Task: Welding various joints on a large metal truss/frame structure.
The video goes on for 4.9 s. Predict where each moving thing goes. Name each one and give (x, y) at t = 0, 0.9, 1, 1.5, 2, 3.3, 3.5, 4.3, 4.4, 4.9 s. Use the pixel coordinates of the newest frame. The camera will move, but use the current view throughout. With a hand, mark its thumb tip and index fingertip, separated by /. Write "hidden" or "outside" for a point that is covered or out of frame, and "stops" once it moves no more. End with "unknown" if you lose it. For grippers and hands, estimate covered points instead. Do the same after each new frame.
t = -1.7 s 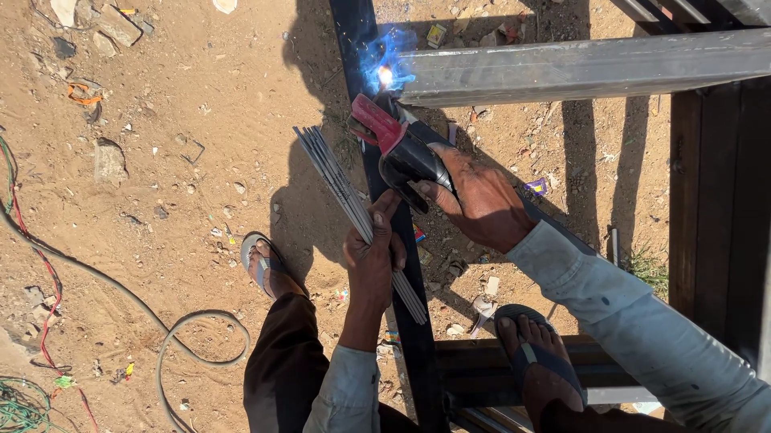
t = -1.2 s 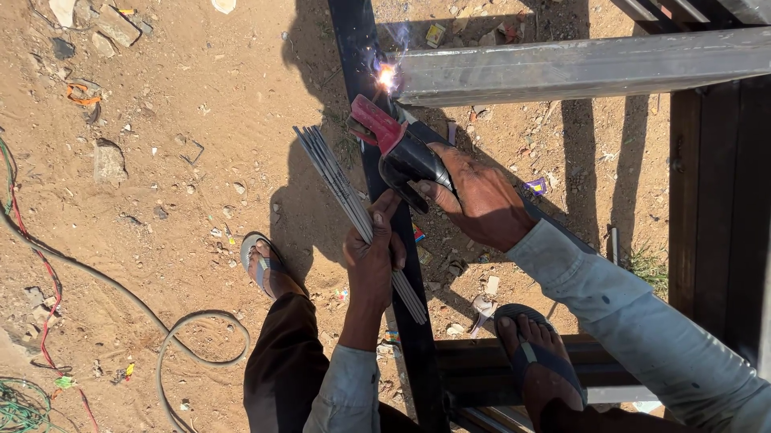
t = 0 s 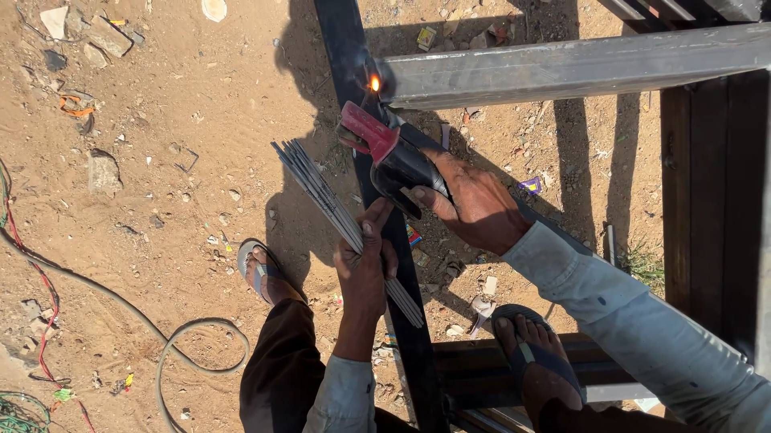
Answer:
red and black electrode holder: (398, 158) (397, 158) (397, 158) (399, 156) (395, 162) (382, 143) (384, 142) (382, 137) stops
left hand: (367, 222)/(383, 207) (371, 217)/(385, 203) (371, 216)/(386, 203) (373, 214)/(385, 200) (370, 219)/(384, 203) (357, 208)/(371, 188) stops
right hand: (424, 195)/(425, 151) (422, 194)/(425, 149) (423, 195)/(426, 150) (423, 193)/(426, 151) (423, 195)/(424, 150) (417, 187)/(415, 129) stops

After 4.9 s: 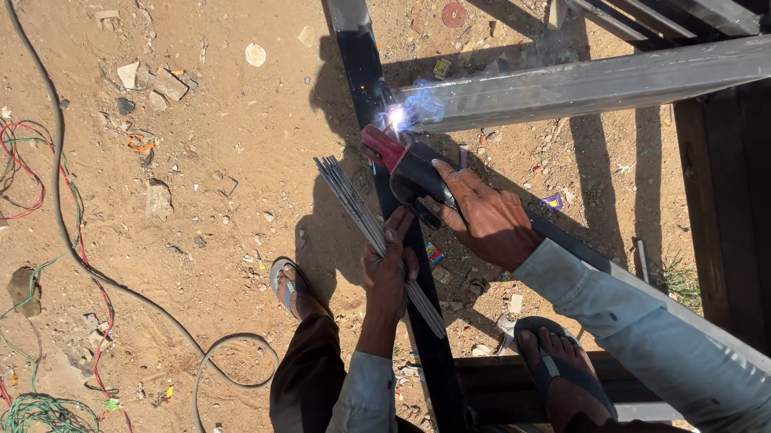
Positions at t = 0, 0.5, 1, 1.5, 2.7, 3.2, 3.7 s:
red and black electrode holder: (412, 167) (413, 166) (411, 175) (412, 169) (413, 174) (414, 177) (477, 157)
bundle of welding rods: (382, 245) (380, 243) (380, 248) (379, 246) (381, 246) (382, 248) (363, 250)
left hand: (388, 228)/(400, 212) (390, 227)/(401, 211) (385, 228)/(399, 214) (385, 229)/(404, 219) (388, 229)/(407, 219) (390, 231)/(408, 221) (371, 241)/(391, 229)
right hand: (441, 211)/(442, 160) (442, 210)/(443, 158) (444, 216)/(443, 162) (442, 214)/(442, 160) (442, 216)/(446, 165) (441, 216)/(444, 165) (494, 202)/(486, 181)

